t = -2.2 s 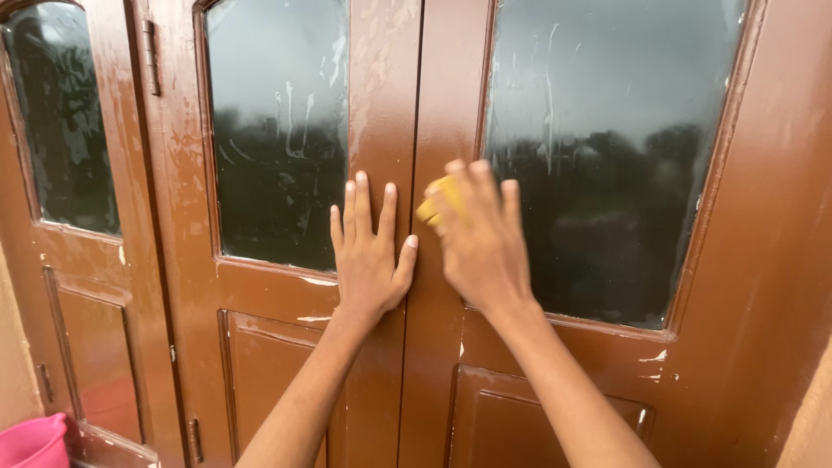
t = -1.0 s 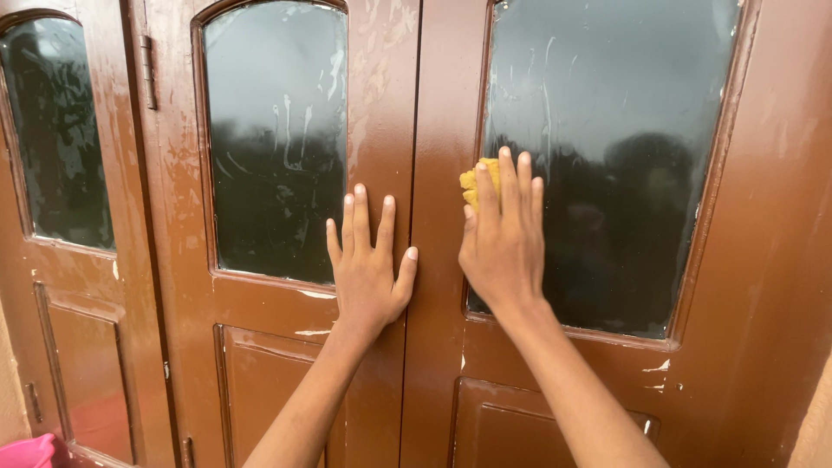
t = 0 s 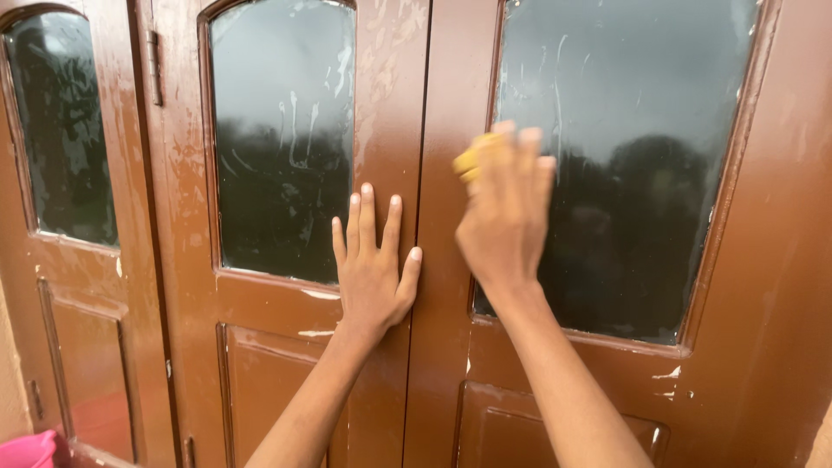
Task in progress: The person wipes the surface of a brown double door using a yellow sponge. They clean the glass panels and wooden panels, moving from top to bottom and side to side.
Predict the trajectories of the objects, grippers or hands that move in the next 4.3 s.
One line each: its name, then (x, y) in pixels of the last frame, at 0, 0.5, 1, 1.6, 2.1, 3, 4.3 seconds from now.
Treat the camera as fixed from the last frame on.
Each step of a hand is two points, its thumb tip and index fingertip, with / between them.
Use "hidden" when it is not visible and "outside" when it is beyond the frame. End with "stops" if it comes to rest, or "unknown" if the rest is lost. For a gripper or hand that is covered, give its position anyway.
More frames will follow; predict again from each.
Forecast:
yellow sponge: (478, 159) (455, 119) (421, 82) (461, 35) (454, 18) outside (445, 8)
left hand: (415, 251)/(392, 199) (374, 213)/(365, 161) (370, 204)/(369, 150) (386, 136)/(370, 76) (403, 61)/(386, 0) (405, 68)/(388, 2) (399, 71)/(378, 12)
right hand: (482, 187)/(485, 148) (457, 150)/(460, 101) (415, 123)/(408, 73) (464, 77)/(463, 23) (467, 54)/outside (476, 17)/outside (452, 47)/outside

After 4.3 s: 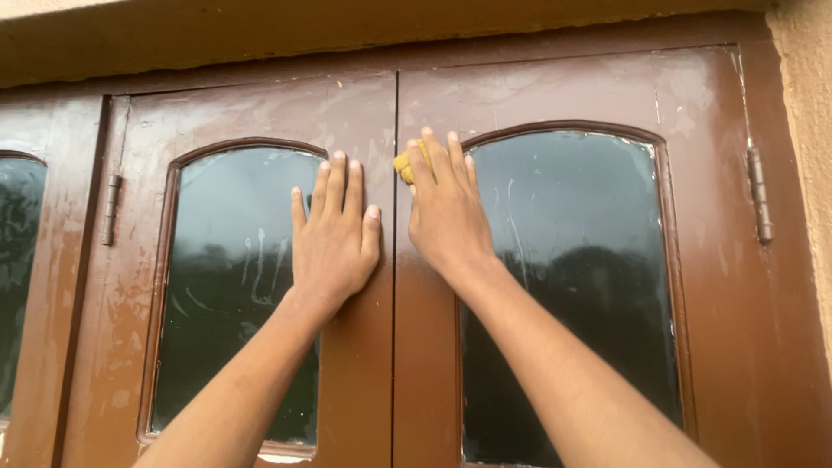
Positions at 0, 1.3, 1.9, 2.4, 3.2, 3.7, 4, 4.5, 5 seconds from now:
yellow sponge: (415, 161) (396, 263) (392, 296) (387, 329) outside outside outside outside outside
left hand: (374, 211)/(354, 163) (338, 294)/(327, 244) (329, 339)/(316, 290) (320, 383)/(315, 331) outside/(262, 454) outside outside outside outside
right hand: (422, 191)/(419, 142) (409, 288)/(407, 244) (400, 326)/(400, 280) (400, 363)/(395, 316) outside outside outside outside outside

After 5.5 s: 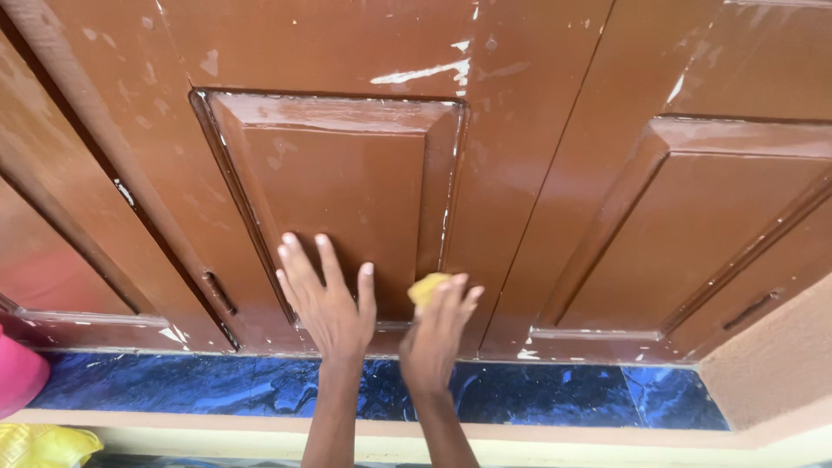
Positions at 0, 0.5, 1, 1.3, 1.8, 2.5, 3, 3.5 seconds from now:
yellow sponge: (430, 291) (495, 283) (637, 108) (817, 37) outside outside hidden hidden
left hand: (366, 266)/(320, 235) (368, 281)/(326, 253) (494, 180)/(491, 108) (584, 79)/outside outside outside unknown
right hand: (429, 297)/(456, 266) (489, 307)/(520, 266) (621, 147)/(672, 93) (766, 83)/outside outside outside unknown

